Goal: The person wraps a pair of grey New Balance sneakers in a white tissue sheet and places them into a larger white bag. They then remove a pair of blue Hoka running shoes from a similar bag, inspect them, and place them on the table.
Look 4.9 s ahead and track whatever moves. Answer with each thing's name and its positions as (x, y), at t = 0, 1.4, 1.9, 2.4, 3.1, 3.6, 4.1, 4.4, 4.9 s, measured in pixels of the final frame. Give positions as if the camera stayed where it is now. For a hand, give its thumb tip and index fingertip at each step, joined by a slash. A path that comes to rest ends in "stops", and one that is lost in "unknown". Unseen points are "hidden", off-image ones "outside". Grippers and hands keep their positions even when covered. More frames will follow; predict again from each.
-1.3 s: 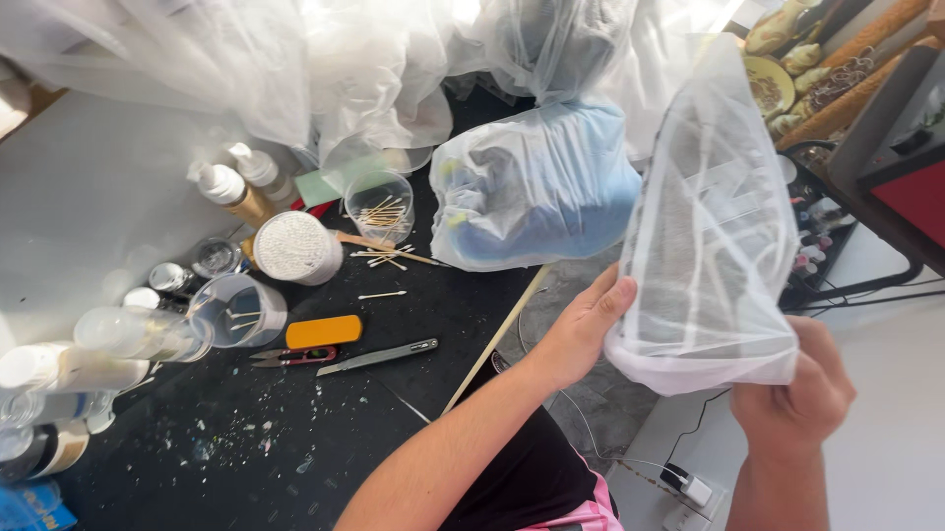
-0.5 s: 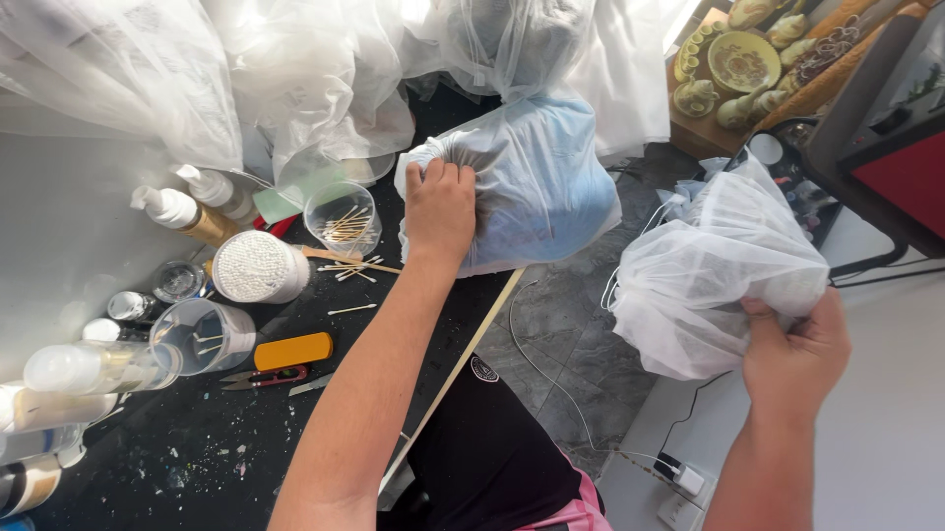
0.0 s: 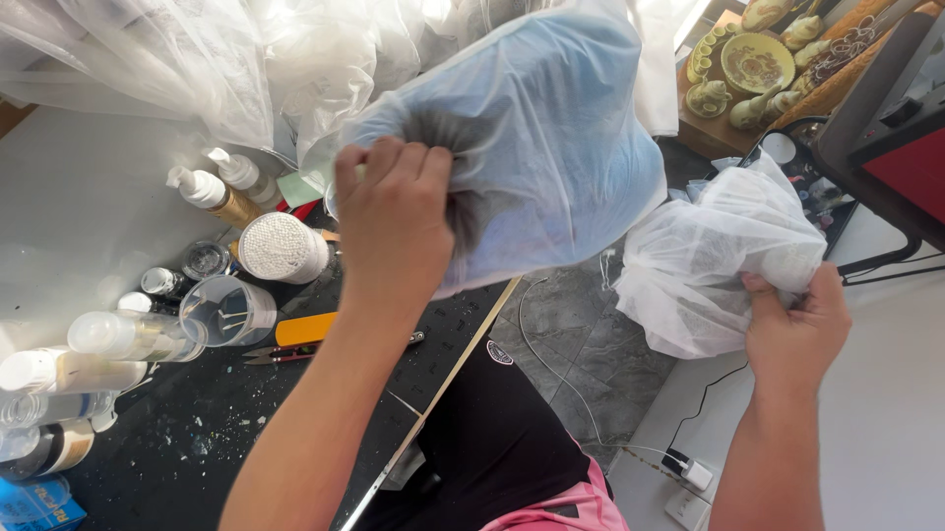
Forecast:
white mesh bag with grey sneakers: (718, 258) hidden (396, 290) stops
white drawstring shoe bag: (509, 155) outside outside outside outside outside outside outside outside
left hand: (432, 190)/(439, 170) outside outside outside outside outside outside outside outside
right hand: (745, 271)/(771, 266) (423, 322)/(423, 298) (289, 476)/(306, 467) (291, 469)/(306, 469) (297, 471)/(311, 462) (300, 443)/(314, 448) (288, 430)/(292, 422) (283, 424)/(295, 423) (288, 412)/(301, 419)

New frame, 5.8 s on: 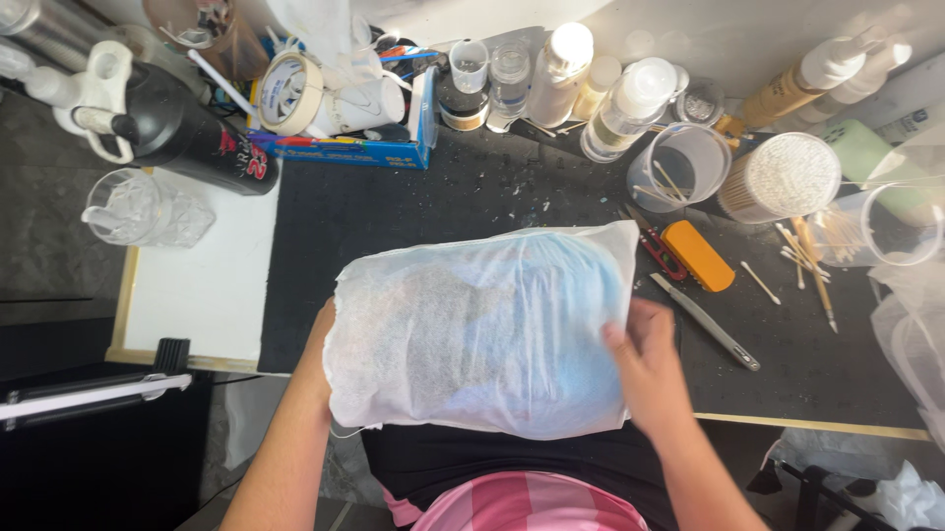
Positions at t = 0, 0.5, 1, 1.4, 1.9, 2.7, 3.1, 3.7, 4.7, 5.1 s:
white drawstring shoe bag: (480, 333) (526, 340) (501, 339) (507, 342) (513, 331) (520, 322) (532, 317) (542, 311) (518, 398) (537, 387)
blue Hoka running shoe: hidden hidden hidden hidden hidden hidden hidden hidden (524, 360) (565, 349)
left hand: (416, 343)/(418, 289) (448, 351)/(455, 306) (450, 335)/(445, 294) (435, 324)/(421, 286) (409, 325)/(386, 296) (395, 394)/(402, 379) (432, 362)/(430, 306) (420, 343)/(415, 336) (405, 312)/(436, 321) (488, 262)/(501, 251)
right hand: (611, 325)/(623, 308) (669, 329)/(665, 351) (687, 295)/(664, 281) (665, 270)/(664, 274) (666, 300)/(655, 301) (655, 300)/(640, 294) (651, 291)/(641, 298) (675, 273)/(676, 282) (686, 350)/(672, 338) (720, 442)/(693, 405)

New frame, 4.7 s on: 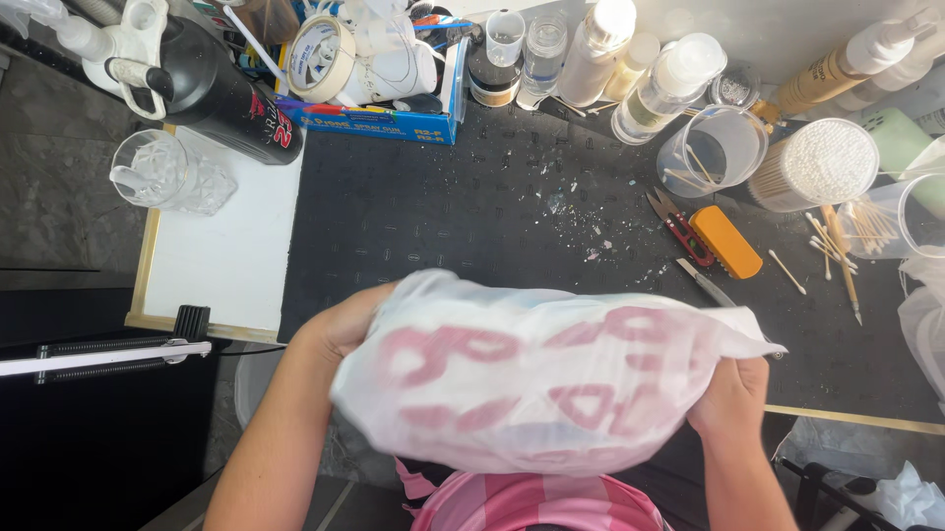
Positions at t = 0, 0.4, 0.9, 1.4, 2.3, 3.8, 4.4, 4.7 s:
white drawstring shoe bag: (532, 376) (552, 366) (572, 377) (562, 381) (576, 395) (566, 399) (549, 390) (542, 387)
blue Hoka running shoe: (539, 339) (582, 330) (609, 377) (607, 387) (612, 354) (605, 355) (581, 360) (566, 357)
blue Hoka running shoe: (517, 420) (514, 409) (496, 384) (487, 375) (515, 357) (500, 363) (471, 373) (464, 377)
left hand: (421, 286)/(452, 297) (510, 236)/(521, 228) (574, 276)/(594, 254) (578, 318)/(594, 272) (486, 323)/(484, 320) (461, 304)/(470, 290) (536, 316)/(517, 258) (506, 312)/(516, 251)
right hand: (705, 335)/(691, 323) (735, 428)/(708, 391) (602, 303)/(598, 244) (601, 294)/(598, 280) (662, 324)/(664, 324) (644, 318)/(628, 286) (613, 331)/(584, 292) (611, 335)/(575, 297)

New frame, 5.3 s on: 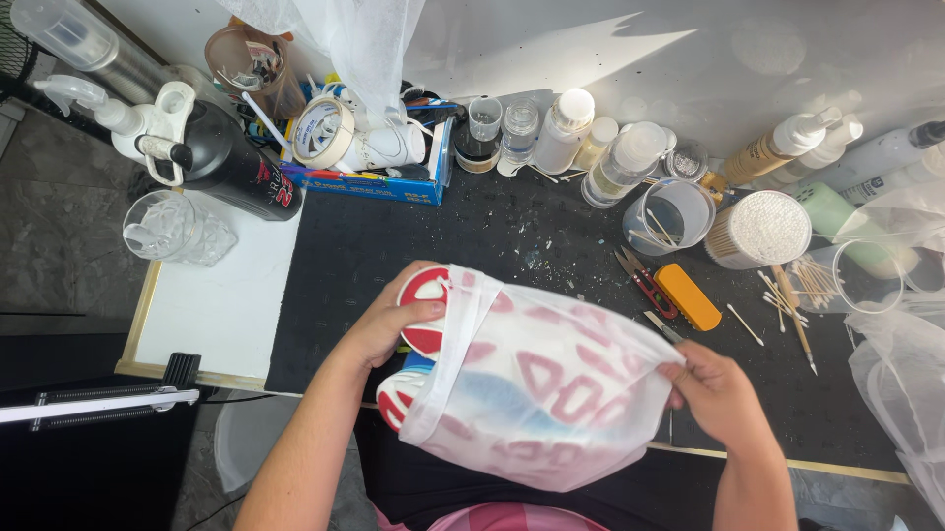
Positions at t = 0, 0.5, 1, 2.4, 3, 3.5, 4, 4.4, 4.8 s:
white drawstring shoe bag: (539, 383) (594, 347) (601, 351) (708, 335) (682, 360) outside outside hidden hidden
blue Hoka running shoe: (524, 339) (383, 288) (371, 294) (403, 290) stops
blue Hoka running shoe: (495, 428) (495, 428) (495, 428) (505, 337) (504, 321) (517, 324) stops
left hand: (436, 309)/(443, 275) (292, 314)/(285, 260) (306, 367)/(289, 337) (442, 394)/(440, 302) (464, 412)/(484, 399) (507, 450)/(519, 418) (457, 491)/(453, 467) (444, 465)/(429, 439) (434, 428)/(410, 404)
right hand: (663, 368)/(656, 371) (734, 349)/(732, 336) (759, 350)/(758, 337) (834, 333)/(858, 338) (665, 432)/(702, 363) outside outside (815, 308)/(882, 316) (597, 265)/(625, 224)

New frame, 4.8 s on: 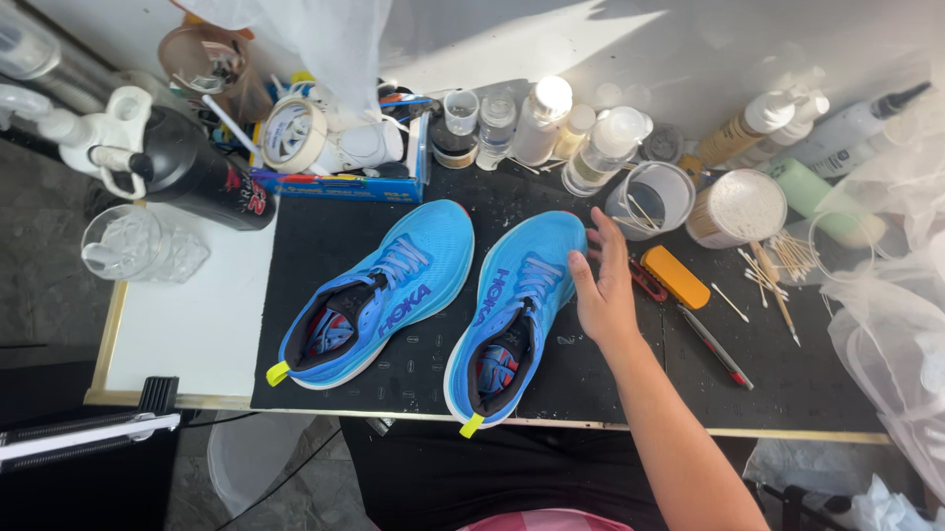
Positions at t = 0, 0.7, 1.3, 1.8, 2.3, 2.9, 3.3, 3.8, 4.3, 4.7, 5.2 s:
blue Hoka running shoe: (376, 295) (362, 287) (553, 299) (533, 308) (511, 300) (498, 298) (501, 297) (515, 299) (509, 304) (529, 299) (527, 296)
blue Hoka running shoe: (512, 317) (512, 317) (512, 317) (395, 310) (351, 295) stops
left hand: (419, 431)/(393, 409) (365, 329)/(337, 345) (568, 393)/(558, 387) (400, 362)/(406, 336) (531, 414)/(490, 385) (391, 311)/(416, 313) (408, 341)/(403, 310) (471, 351)/(441, 309) (484, 401)/(428, 307) (502, 392)/(459, 312) (508, 354)/(450, 283)
right hand: (571, 255)/(595, 213) (503, 273)/(529, 241) (612, 278)/(580, 257) (586, 253)/(562, 247) (595, 270)/(562, 249) (570, 274)/(565, 229) (576, 273)/(562, 237) (592, 266)/(562, 240) (598, 267)/(577, 212) (644, 258)/(594, 200) (642, 264)/(590, 205)

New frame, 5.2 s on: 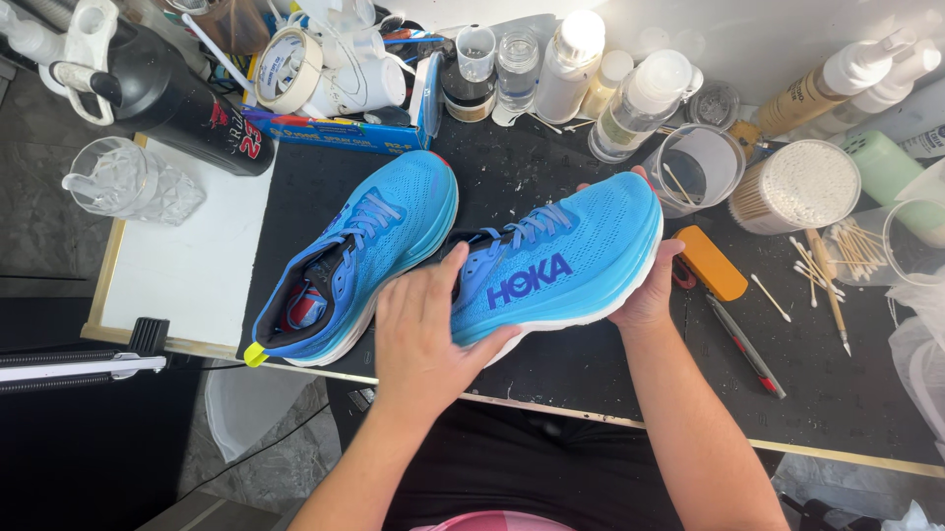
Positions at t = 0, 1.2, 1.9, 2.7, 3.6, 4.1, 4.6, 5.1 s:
blue Hoka running shoe: (546, 268) (509, 279) (534, 278) stops
round tub of cotton swabs: (797, 187) (797, 187) (841, 192) (847, 188) (830, 183) stops
grey utility knife: (746, 347) (746, 347) (746, 347) (746, 347) (815, 355) (850, 383) (889, 413) (889, 413)
orange block brush: (710, 263) (710, 263) (710, 263) (710, 263) (733, 236) (741, 237) stops
left hand: (518, 333)/(457, 247) (504, 316)/(475, 307) (817, 245)/(879, 160) (911, 145)/(890, 128) (703, 265)/(717, 244) (687, 305)/(698, 295) (683, 307)/(691, 298) (682, 311)/(686, 304)
right hand: (689, 243)/(635, 168) (651, 236)/(658, 228) (756, 208)/(920, 194) (777, 210)/(926, 189) (826, 381)/(845, 364) outside (838, 299)/(859, 284) (806, 287)/(836, 274)

